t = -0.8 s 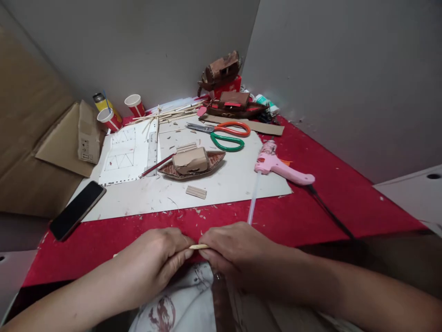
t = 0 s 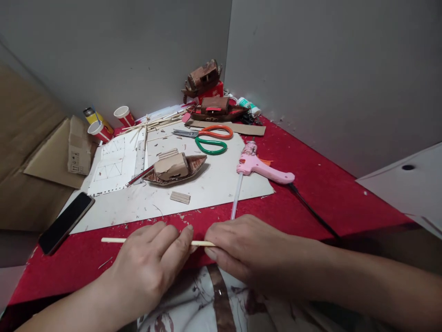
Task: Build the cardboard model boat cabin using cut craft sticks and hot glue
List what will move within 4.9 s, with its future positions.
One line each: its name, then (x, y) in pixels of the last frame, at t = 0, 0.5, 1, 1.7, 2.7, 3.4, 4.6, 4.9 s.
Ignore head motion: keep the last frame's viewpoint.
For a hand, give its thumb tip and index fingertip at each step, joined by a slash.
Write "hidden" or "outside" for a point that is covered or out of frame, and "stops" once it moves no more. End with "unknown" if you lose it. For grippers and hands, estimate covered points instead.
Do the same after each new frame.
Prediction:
scissors with green and orange handles: (204, 137) (204, 137) (204, 137) (201, 140) (207, 136) (181, 143) (184, 147) (183, 147)
long wooden craft stick: (166, 243) (166, 248) (177, 282) (133, 193) (114, 130) (118, 135) (140, 143) (140, 141)
left hand: (184, 246)/(194, 230) (191, 261)/(198, 251) (212, 307)/(201, 319) (133, 196)/(144, 197) (109, 121)/(133, 135) (118, 132)/(134, 149) (141, 140)/(155, 150) (143, 138)/(155, 148)
right hand: (209, 251)/(219, 261) (200, 263)/(230, 289) outside (209, 143)/(210, 136) (191, 151)/(192, 135) (173, 157)/(163, 137) (180, 156)/(182, 150) (181, 157)/(184, 148)

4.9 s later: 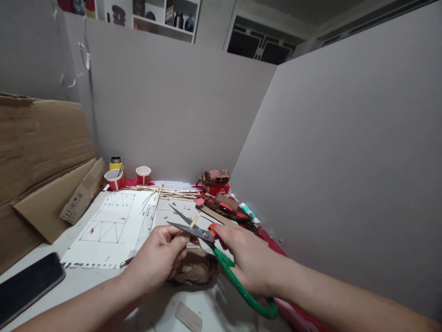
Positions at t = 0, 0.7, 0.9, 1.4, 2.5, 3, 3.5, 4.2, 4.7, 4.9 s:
scissors with green and orange handles: (217, 247) (211, 244) (214, 236) (216, 241) (233, 228) (215, 230) (216, 226) stops
long wooden craft stick: (188, 231) (185, 226) (184, 219) (186, 223) (175, 214) hidden hidden hidden hidden hidden
short cut piece of craft stick: hidden hidden hidden hidden (179, 209) (187, 228) (195, 246) (191, 245) (191, 243) (193, 235)
left hand: (197, 233)/(200, 245) (198, 226)/(191, 238) (196, 220)/(190, 232) (196, 223)/(193, 239) (183, 213)/(185, 221) (160, 221)/(162, 216) (183, 245)/(187, 252) (184, 242)/(186, 251) (186, 242)/(183, 251) (189, 232)/(186, 241)
right hand: (216, 261)/(218, 250) (216, 255)/(214, 242) (219, 253)/(207, 241) (223, 258)/(213, 252) (230, 230)/(236, 232) (219, 230)/(221, 225) (208, 250)/(202, 250) (199, 245)/(198, 247) (198, 244)/(201, 247) (200, 236)/(199, 240)

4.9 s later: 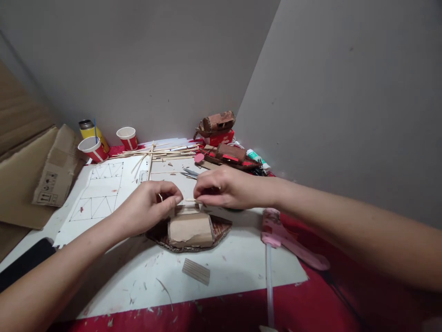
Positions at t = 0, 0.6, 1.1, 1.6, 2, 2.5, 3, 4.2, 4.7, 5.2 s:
scissors with green and orange handles: (217, 180) (217, 180) (217, 180) (217, 180) (217, 180) (217, 180) (217, 180) (218, 181) (311, 252) (258, 308)
short cut piece of craft stick: (188, 200) (182, 238) (195, 258) (195, 254) (191, 250) (192, 249) (193, 255) (200, 295) (180, 287) outside
left hand: (182, 199)/(181, 209) (176, 242)/(179, 243) (185, 264)/(193, 258) (186, 258)/(203, 262) (184, 255)/(197, 260) (183, 255)/(198, 260) (187, 259)/(196, 256) (211, 311)/(196, 292) (191, 300)/(177, 283) outside/(193, 331)
right hand: (197, 200)/(197, 204) (240, 241)/(235, 245) (278, 266)/(268, 273) (283, 277)/(293, 298) (262, 282)/(258, 286) (261, 284)/(260, 288) (278, 283)/(270, 289) (226, 190)/(228, 183) (294, 289)/(287, 261) outside/(253, 300)

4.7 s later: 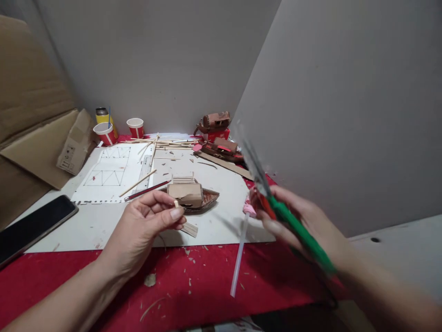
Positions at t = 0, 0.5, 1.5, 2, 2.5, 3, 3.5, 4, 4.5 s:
scissors with green and orange handles: (273, 203) (234, 249) (223, 252) (235, 245) (224, 245) (220, 247) (216, 250) (218, 246) (218, 246)
short cut piece of craft stick: (177, 205) (188, 221) (190, 224) (189, 218) (192, 221) (189, 220) (187, 220) stops
left hand: (184, 209)/(175, 205) (199, 232)/(184, 225) (199, 234)/(187, 228) (197, 225)/(188, 221) (201, 233)/(191, 226) (195, 229)/(187, 222) (197, 230)/(191, 232) (190, 228)/(182, 222) (189, 229)/(182, 225)
right hand: (255, 219)/(254, 205) (229, 289)/(229, 237) (232, 266)/(232, 256) (234, 253)/(242, 256) (219, 270)/(228, 240) (215, 272)/(228, 249) (209, 269)/(226, 252) (211, 271)/(225, 241) (212, 271)/(226, 244)

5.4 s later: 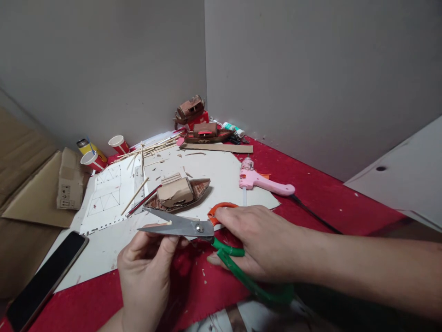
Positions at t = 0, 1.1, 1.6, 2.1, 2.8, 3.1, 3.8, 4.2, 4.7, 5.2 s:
scissors with green and orange handles: (214, 237) (233, 231) (226, 233) (228, 236) (267, 168) (274, 155) (280, 165) (294, 171) stops
short cut piece of craft stick: (169, 223) (172, 220) (172, 222) (175, 224) (172, 217) (179, 225) (176, 216) (187, 227) (188, 216) (188, 207)
left hand: (179, 230)/(177, 229) (173, 218)/(166, 218) (177, 226)/(169, 225) (179, 225)/(171, 228) (180, 219)/(172, 214) (190, 228)/(179, 220) (179, 219)/(177, 208) (191, 228)/(190, 216) (197, 238)/(189, 213) (156, 208)/(157, 203)
right hand: (210, 258)/(221, 233) (227, 252)/(239, 234) (221, 253)/(233, 230) (222, 254)/(237, 235) (265, 179)/(276, 174) (279, 157)/(287, 164) (289, 165)/(293, 165) (217, 233)/(200, 227) (200, 236)/(204, 241) (193, 206)/(188, 207)

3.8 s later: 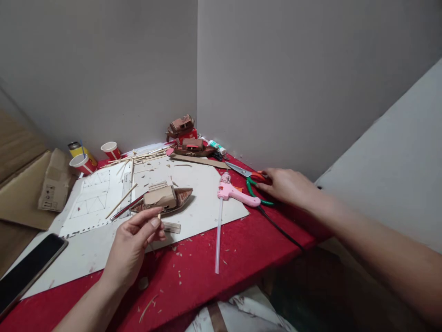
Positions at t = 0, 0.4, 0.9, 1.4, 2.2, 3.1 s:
scissors with green and orange handles: (253, 181) (263, 186) stops
short cut piece of craft stick: (160, 218) (169, 228) (170, 219) (171, 210) (163, 213) (159, 214)
left hand: (162, 219)/(162, 211) (172, 229)/(172, 219) (176, 239)/(172, 217) (143, 210)/(144, 206) (153, 212)/(158, 197) (153, 215)/(154, 195)
right hand: (259, 181)/(262, 181) (192, 231)/(179, 227) (179, 237)/(182, 242) (176, 210)/(172, 210) (167, 212)/(164, 214) (165, 213)/(161, 215)

